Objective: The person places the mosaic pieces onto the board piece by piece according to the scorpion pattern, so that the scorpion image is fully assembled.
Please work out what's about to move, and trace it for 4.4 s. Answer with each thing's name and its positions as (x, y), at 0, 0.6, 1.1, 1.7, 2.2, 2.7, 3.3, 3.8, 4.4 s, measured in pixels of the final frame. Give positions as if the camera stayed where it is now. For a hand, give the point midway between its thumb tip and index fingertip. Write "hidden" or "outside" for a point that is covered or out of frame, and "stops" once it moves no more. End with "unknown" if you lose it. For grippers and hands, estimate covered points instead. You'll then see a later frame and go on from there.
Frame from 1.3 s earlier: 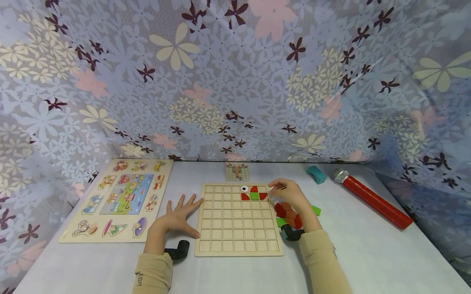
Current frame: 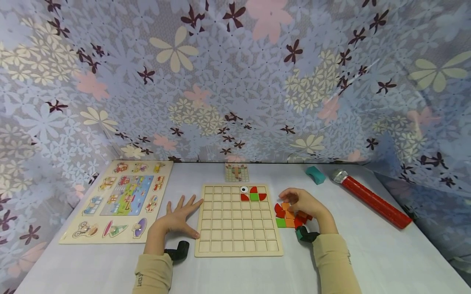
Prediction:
orange square tile: (286, 206) (284, 199) (271, 191) (264, 189) (254, 188) (242, 190) (236, 194) stops
right hand: (289, 203) (286, 195) (276, 187) (268, 186) (259, 185) (247, 187) (243, 191) stops

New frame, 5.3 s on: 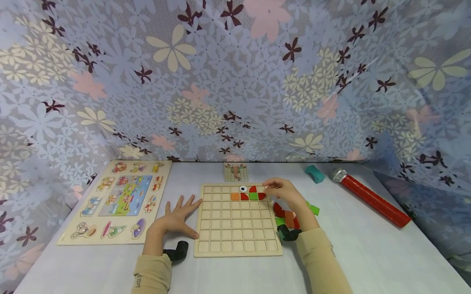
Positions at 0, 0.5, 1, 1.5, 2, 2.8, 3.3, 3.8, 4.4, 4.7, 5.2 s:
red quarter-circle tile: (277, 207) (277, 207) (277, 207) (279, 204) (279, 200) (273, 189) (264, 190) (245, 190) (227, 193) stops
right hand: (269, 188) (279, 195) (278, 203) (280, 202) (281, 198) (278, 187) (270, 188) (250, 187) (231, 190) stops

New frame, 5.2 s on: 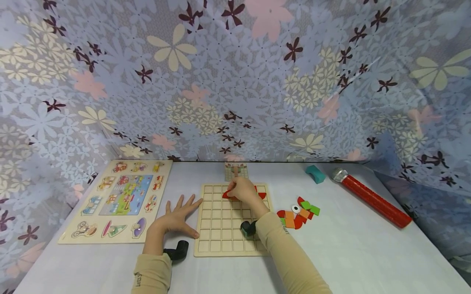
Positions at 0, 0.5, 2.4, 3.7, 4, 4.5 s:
green square tile: (306, 205) (306, 205) (306, 205) (304, 189) (293, 186) (273, 183)
right hand: (234, 192) (234, 197) (296, 189) (307, 187) (298, 184) (278, 179)

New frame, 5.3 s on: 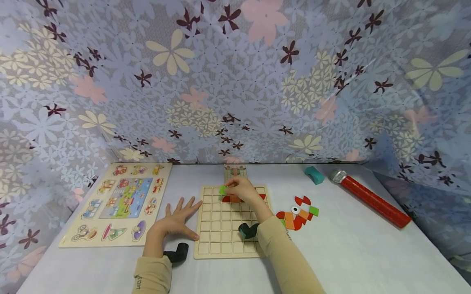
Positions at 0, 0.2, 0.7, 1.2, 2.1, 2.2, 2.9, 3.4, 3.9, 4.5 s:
green square tile: (222, 191) (217, 194) (216, 198) stops
right hand: (231, 188) (225, 191) (223, 195) (223, 196) (249, 185) (257, 184) (284, 180) (302, 183) (309, 195) (307, 196)

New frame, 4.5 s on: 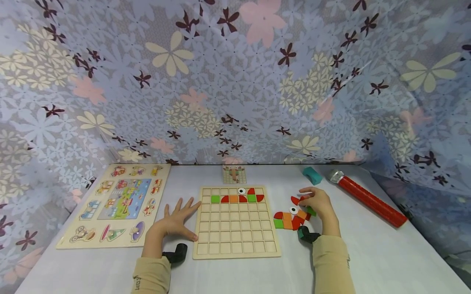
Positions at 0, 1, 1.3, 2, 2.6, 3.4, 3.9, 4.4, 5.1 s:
red quarter-circle tile: (303, 198) (285, 190) (273, 188) (232, 188) (224, 189) stops
right hand: (305, 196) (289, 184) (277, 185) (238, 185) (230, 188) (229, 190) (232, 187) (250, 184) (230, 188)

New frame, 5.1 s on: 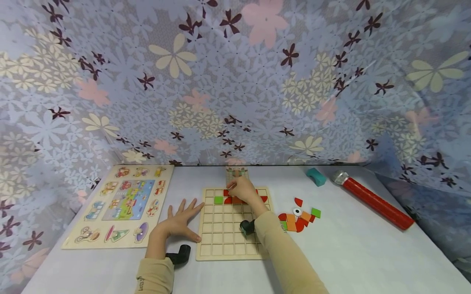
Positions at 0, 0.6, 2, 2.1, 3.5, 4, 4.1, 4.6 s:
red quarter-circle tile: (298, 202) (298, 202) (298, 202) (298, 202) (297, 199) (276, 190) (265, 186) (232, 187)
right hand: (233, 189) (227, 188) (240, 184) (244, 183) (300, 199) (279, 183) (269, 180) (237, 185)

